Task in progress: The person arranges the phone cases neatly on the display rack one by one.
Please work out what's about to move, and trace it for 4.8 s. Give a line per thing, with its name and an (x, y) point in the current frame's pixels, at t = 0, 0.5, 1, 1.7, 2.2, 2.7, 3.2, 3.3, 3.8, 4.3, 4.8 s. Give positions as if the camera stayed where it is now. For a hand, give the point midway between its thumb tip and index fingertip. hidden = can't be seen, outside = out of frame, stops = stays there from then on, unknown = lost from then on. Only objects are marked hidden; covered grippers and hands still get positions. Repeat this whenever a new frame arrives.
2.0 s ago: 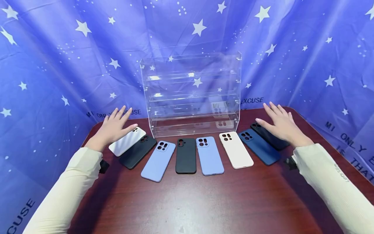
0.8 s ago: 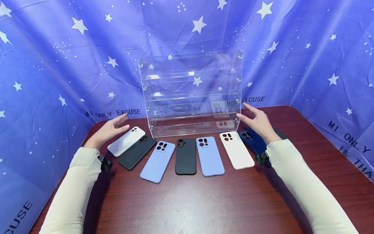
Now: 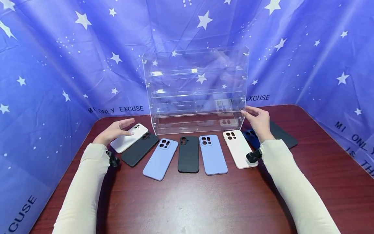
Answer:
white phone case: (130, 138) (130, 138) (130, 138) (131, 137) (132, 136) (127, 134) (130, 123) (132, 119) (145, 100) (164, 82) (191, 70)
left hand: (135, 127) (136, 130) (136, 130) (138, 131) (138, 124) (134, 122) (132, 108) (133, 104) (141, 84) (156, 68) (185, 54)

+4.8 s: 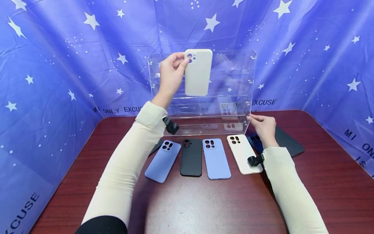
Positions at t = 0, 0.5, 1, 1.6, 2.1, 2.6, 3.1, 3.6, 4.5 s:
white phone case: (198, 72) (218, 57) (233, 31) (230, 34) (226, 44) (223, 49) stops
left hand: (191, 56) (210, 40) (225, 15) (224, 18) (222, 25) (218, 31) (212, 37) (199, 56) (158, 117)

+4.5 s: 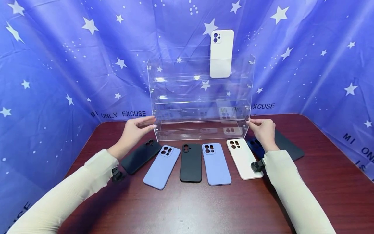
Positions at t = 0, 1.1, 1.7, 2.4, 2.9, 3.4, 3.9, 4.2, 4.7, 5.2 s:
black phone case: (141, 157) (141, 157) (143, 157) (142, 157) (136, 158) (143, 143) (161, 110) (168, 90) (171, 57) (172, 36)
left hand: (157, 121) (152, 143) (152, 147) (150, 144) (146, 140) (153, 126) (163, 94) (166, 71) (162, 40) (161, 19)

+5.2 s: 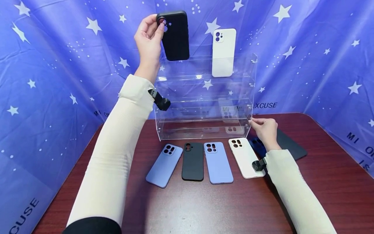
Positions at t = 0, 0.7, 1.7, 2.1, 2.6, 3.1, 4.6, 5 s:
black phone case: (175, 36) (178, 44) (182, 55) stops
left hand: (164, 19) (171, 25) (175, 41) (169, 43) (161, 64) (164, 106) (172, 151) (174, 152)

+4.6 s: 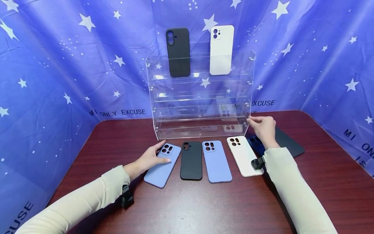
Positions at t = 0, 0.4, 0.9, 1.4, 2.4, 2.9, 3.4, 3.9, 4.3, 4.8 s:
light blue phone case: (162, 166) (162, 166) (163, 166) (162, 166) (178, 137) (200, 112) (219, 89) (226, 60) (226, 50) (222, 63)
left hand: (170, 151) (172, 152) (170, 150) (166, 146) (181, 116) (198, 90) (216, 68) (220, 42) (221, 31) (218, 40)

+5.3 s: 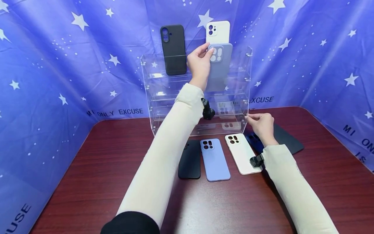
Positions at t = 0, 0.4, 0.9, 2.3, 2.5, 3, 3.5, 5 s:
left hand: (214, 43) (213, 48) (211, 52) (194, 125) (190, 138) (189, 142) (191, 145) (189, 146)

